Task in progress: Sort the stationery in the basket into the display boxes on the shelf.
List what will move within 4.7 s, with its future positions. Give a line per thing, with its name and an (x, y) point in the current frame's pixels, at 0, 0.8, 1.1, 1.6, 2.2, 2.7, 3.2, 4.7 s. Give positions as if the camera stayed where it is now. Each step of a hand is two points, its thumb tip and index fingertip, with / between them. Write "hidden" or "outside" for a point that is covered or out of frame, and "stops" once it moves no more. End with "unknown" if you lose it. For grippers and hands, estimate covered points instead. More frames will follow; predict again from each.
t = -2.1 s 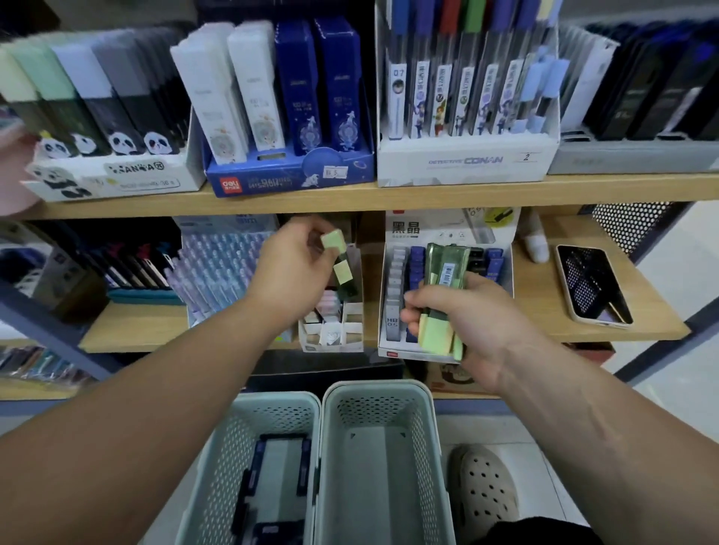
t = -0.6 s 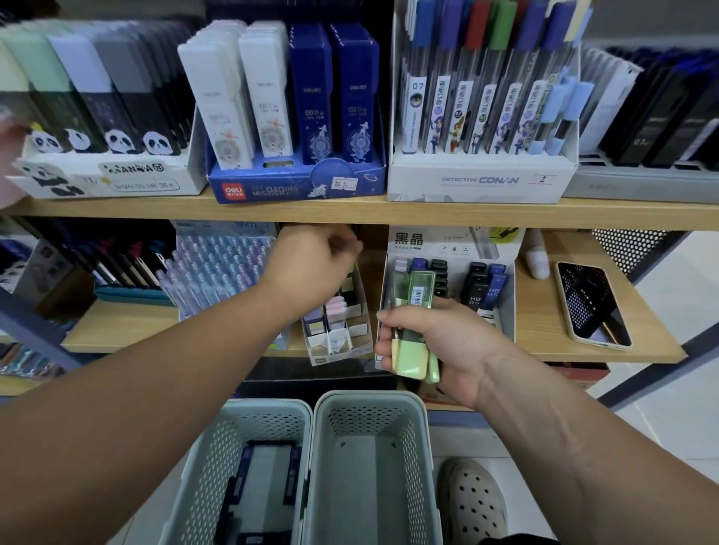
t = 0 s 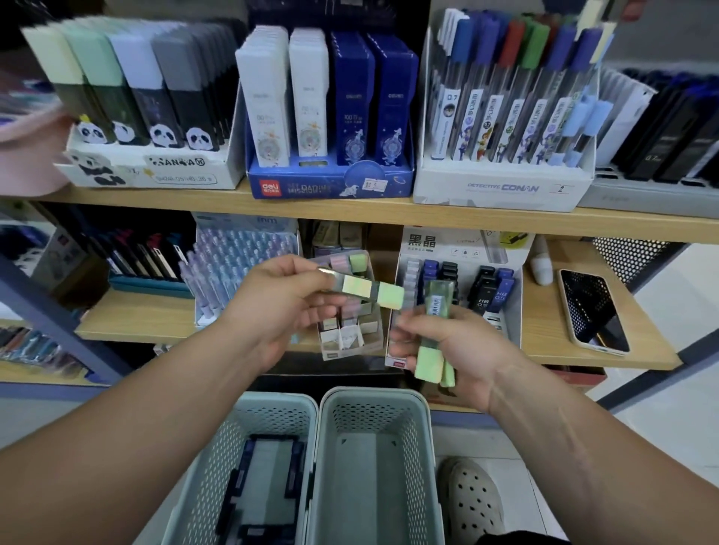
green-capped pencil lead case: (368, 290) (367, 333) (357, 353) (360, 263) (360, 270) (364, 278) (372, 280) (372, 280)
bunch of green pencil lead cases: (435, 331) (428, 316) (424, 317) (450, 311) (448, 311) (452, 313) (447, 321) (446, 312)
left hand: (336, 284)/(332, 279) (350, 388)/(385, 309) (376, 326)/(379, 311) (351, 253)/(350, 243) (358, 256)/(358, 256) (356, 265)/(362, 266) (372, 270)/(373, 256) (350, 334)/(346, 320)
right hand: (394, 322)/(394, 319) (389, 307)/(399, 304) (383, 314)/(395, 308) (410, 299)/(419, 296) (408, 299)/(419, 297) (413, 301)/(421, 299) (409, 303)/(415, 307) (402, 306)/(406, 301)

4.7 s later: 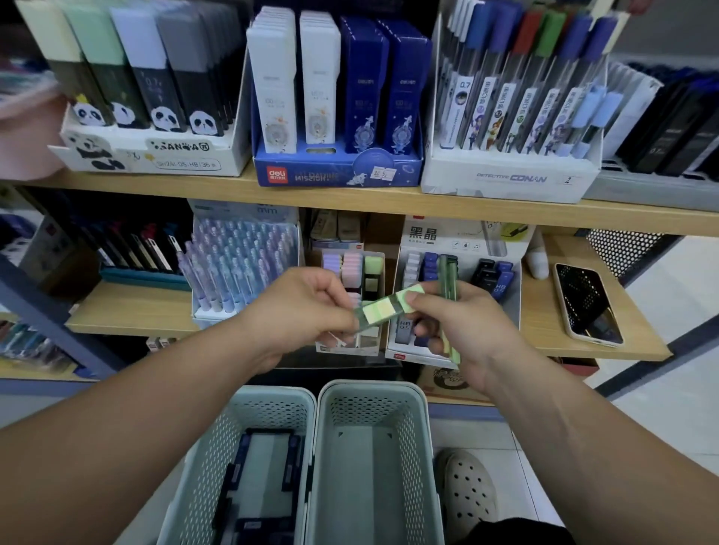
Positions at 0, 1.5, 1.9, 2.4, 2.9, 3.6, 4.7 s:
green-capped pencil lead case: (388, 307) (371, 272) (371, 271) (374, 278) (373, 278) (376, 262) hidden
green-capped pencil lead case: hidden hidden hidden hidden hidden (394, 291) (374, 306)
bunch of green pencil lead cases: (449, 303) (474, 301) (469, 300) (468, 307) (458, 312) (408, 306) hidden
left hand: (353, 325)/(350, 312) (365, 262)/(370, 250) (369, 257)/(371, 251) (377, 262)/(376, 253) (375, 266)/(374, 255) (380, 275)/(376, 292) (374, 294)/(391, 264)
right hand: (406, 298)/(409, 293) (436, 281)/(440, 291) (432, 282)/(437, 293) (427, 285)/(432, 297) (429, 297)/(417, 298) (377, 298)/(380, 306) (408, 275)/(415, 288)

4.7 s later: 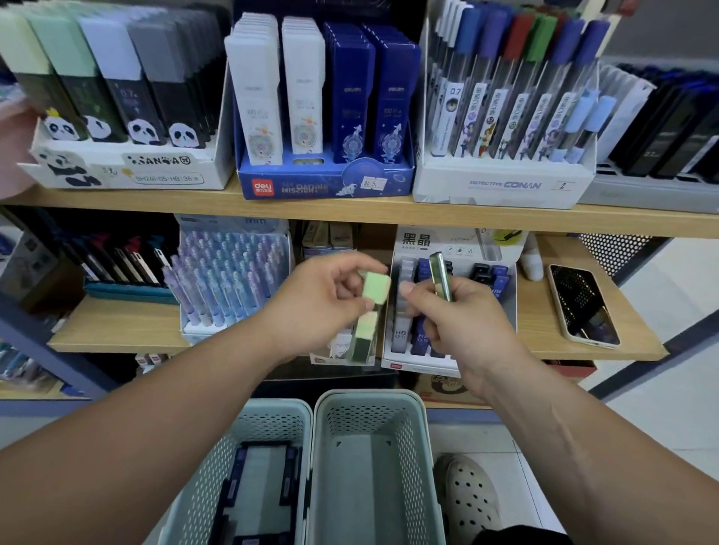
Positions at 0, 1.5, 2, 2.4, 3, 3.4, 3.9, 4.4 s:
green-capped pencil lead case: (368, 317) (368, 286) (366, 285) (364, 284) (364, 284) hidden hidden hidden
green-capped pencil lead case: (442, 283) (427, 316) (386, 281) (368, 285) (375, 284) (367, 293) (364, 302) (365, 301)
left hand: (368, 305)/(385, 274) (367, 263)/(374, 256) (350, 288)/(351, 274) (325, 282)/(332, 282) (346, 293)/(340, 261) (345, 297)/(345, 276) (340, 303)/(342, 272) (333, 307)/(337, 270)
right hand: (402, 285)/(411, 298) (424, 303)/(407, 305) (410, 288)/(413, 275) (402, 268)/(403, 263) (387, 266)/(390, 267) (374, 272)/(374, 266) (373, 288)/(367, 285) (373, 284)/(374, 282)

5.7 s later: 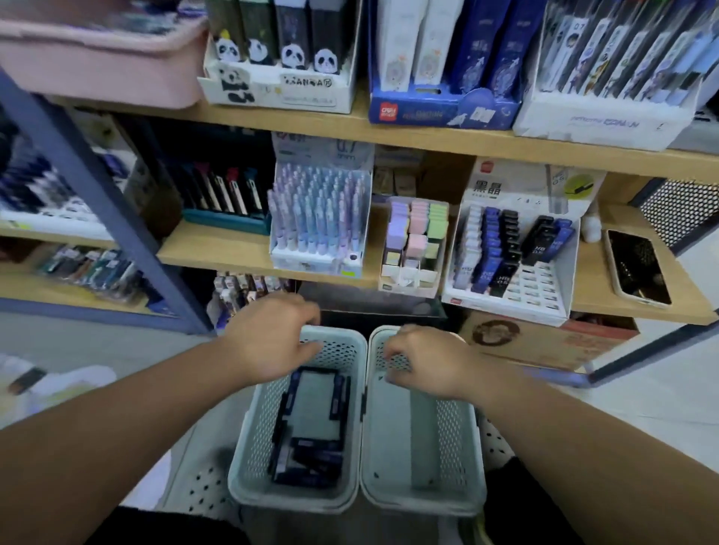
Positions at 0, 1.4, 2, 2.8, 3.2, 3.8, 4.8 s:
bunch of dark blue pencil lead cases: (311, 463) (321, 469) (323, 470) (318, 402) (329, 385) (331, 395) (337, 399)
left hand: (323, 339)/(315, 324) (307, 480)/(308, 460) (311, 477)/(308, 471) (327, 401)/(323, 401) (333, 395)/(328, 396) (334, 405)/(333, 409) (348, 400)/(341, 402)
right hand: (385, 373)/(382, 356) (354, 400)/(372, 382) stops

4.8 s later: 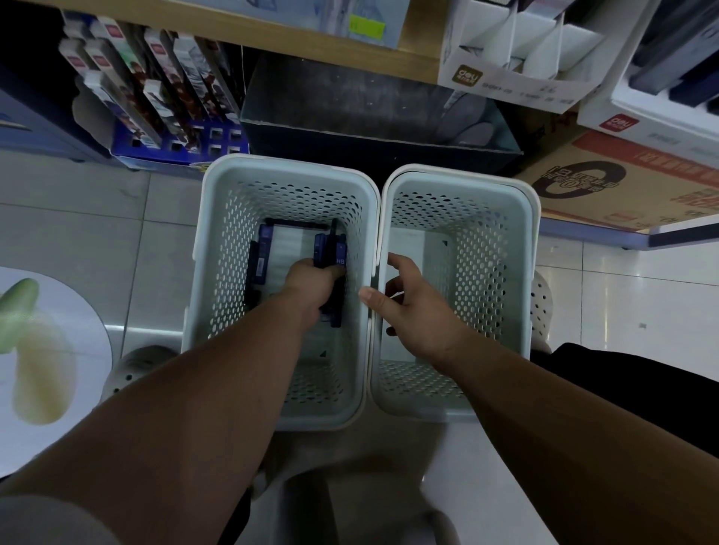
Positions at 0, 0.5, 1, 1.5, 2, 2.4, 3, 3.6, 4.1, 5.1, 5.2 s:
bunch of dark blue pencil lead cases: (329, 267) (331, 271) (331, 274) (327, 286) (314, 289) (329, 287) outside outside outside outside outside
black pencil lead case: (334, 242) (329, 241) (321, 240) (315, 248) (317, 245) (378, 286) hidden hidden outside outside hidden
blue pencil lead case: hidden hidden hidden hidden hidden hidden (702, 423) outside outside outside outside
left hand: (345, 268)/(334, 266) (347, 276)/(340, 271) (348, 287)/(343, 269) (346, 289)/(339, 276) (327, 300)/(327, 288) (344, 309)/(346, 279) outside outside outside outside outside
right hand: (360, 286)/(382, 250) (361, 286)/(384, 249) (360, 285)/(385, 249) (360, 285)/(385, 249) (358, 279)/(389, 237) (371, 167)/(382, 173) unknown

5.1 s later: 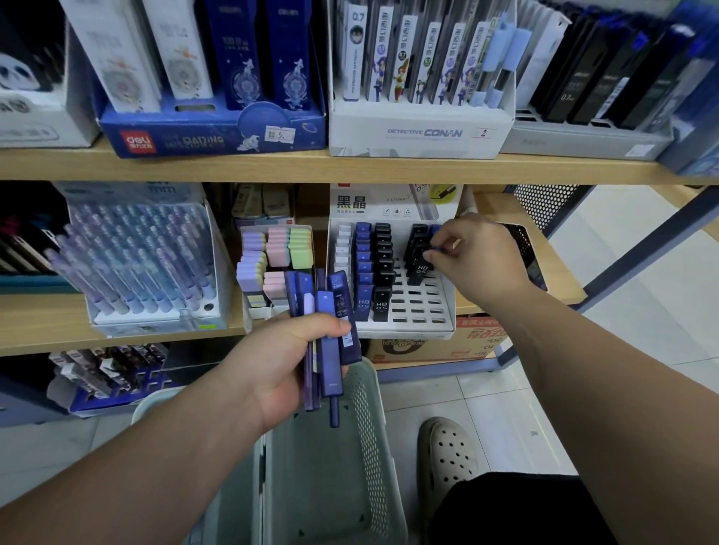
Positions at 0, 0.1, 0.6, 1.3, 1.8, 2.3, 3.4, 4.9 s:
bunch of dark blue pencil lead cases: (321, 340) (324, 342) (344, 356) (339, 354) (336, 355) (332, 353) (337, 352) (349, 354)
blue pencil lead case: (345, 317) (348, 319) (372, 343) (396, 302) (452, 249) (441, 256) (443, 250) (443, 250)
blue pencil lead case: (329, 344) (332, 346) (348, 366) (351, 353) (348, 355) (344, 353) (352, 354) (453, 265)
left hand: (352, 329)/(352, 317) (354, 330)/(354, 318) (373, 355)/(371, 332) (377, 336)/(374, 328) (374, 336)/(368, 328) (367, 333)/(365, 326) (377, 333)/(372, 321) (389, 327)/(384, 331)
right hand: (428, 250)/(433, 246) (412, 235)/(423, 241) (373, 303)/(367, 291) (415, 277)/(409, 259) (470, 233)/(467, 219) (453, 243)/(447, 229) (335, 301)/(362, 316) (472, 258)/(464, 254)

